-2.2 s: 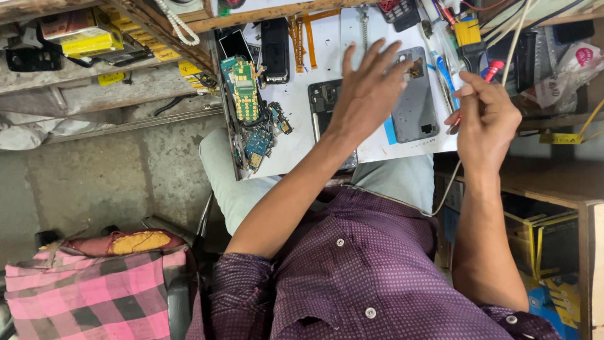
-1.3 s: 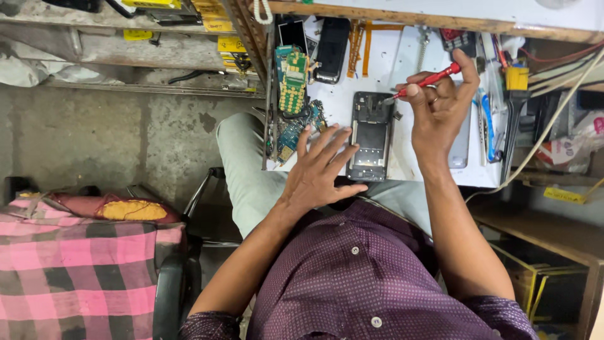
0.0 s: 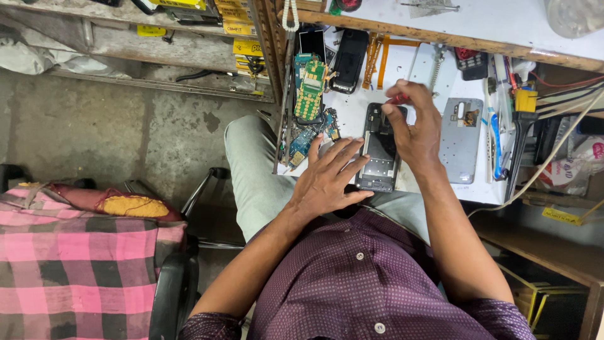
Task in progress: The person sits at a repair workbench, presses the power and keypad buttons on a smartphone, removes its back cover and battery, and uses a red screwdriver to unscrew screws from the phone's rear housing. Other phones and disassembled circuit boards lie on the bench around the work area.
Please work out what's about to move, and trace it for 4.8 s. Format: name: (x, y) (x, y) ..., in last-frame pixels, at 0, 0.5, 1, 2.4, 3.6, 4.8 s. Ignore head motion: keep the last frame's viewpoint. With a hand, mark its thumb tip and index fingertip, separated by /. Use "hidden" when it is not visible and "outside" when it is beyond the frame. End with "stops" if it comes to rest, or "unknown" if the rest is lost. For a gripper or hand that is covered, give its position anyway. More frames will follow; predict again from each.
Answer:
red screwdriver: (398, 99) (395, 97) (402, 95) (399, 86) stops
right hand: (384, 106)/(398, 84) (385, 102)/(392, 78) (387, 96)/(403, 78) (391, 101)/(411, 68) (394, 96)/(420, 63) (392, 98)/(418, 61)

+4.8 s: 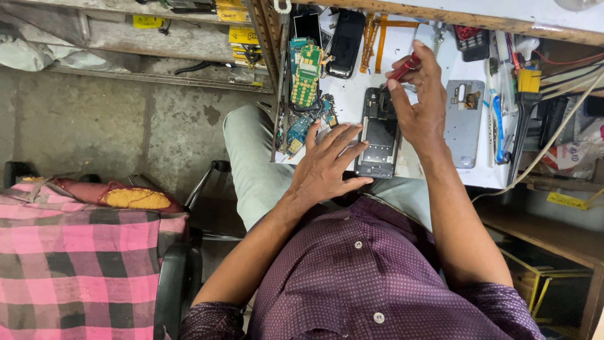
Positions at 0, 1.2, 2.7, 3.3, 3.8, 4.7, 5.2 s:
red screwdriver: (402, 71) (411, 68) (547, 132) (437, 99) (415, 81) (391, 86) (412, 76)
left hand: (371, 182)/(364, 144) (370, 183)/(362, 144) (428, 125)/(433, 108) (375, 183)/(360, 139) (377, 183)/(368, 141) stops
right hand: (391, 82)/(417, 43) (395, 80)/(433, 45) (522, 136)/(599, 132) (420, 105)/(472, 79) (401, 90)/(444, 61) (383, 97)/(402, 68) (405, 80)/(435, 55)

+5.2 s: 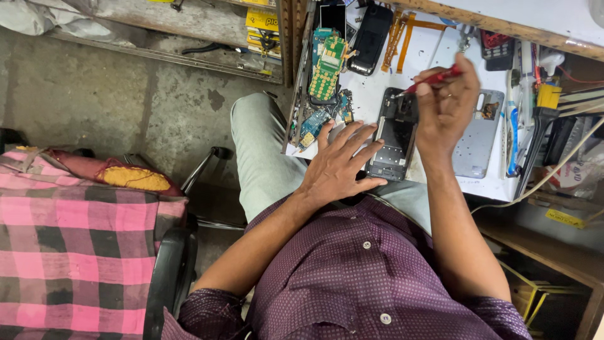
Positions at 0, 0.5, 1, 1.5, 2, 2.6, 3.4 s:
red screwdriver: (430, 80) (439, 77) (429, 77) (415, 76) stops
right hand: (422, 83)/(457, 60) (433, 78)/(471, 61) (421, 80)/(453, 60) (398, 76)/(418, 57) (409, 75)/(426, 46) (400, 80)/(427, 51) (404, 81)/(425, 51)

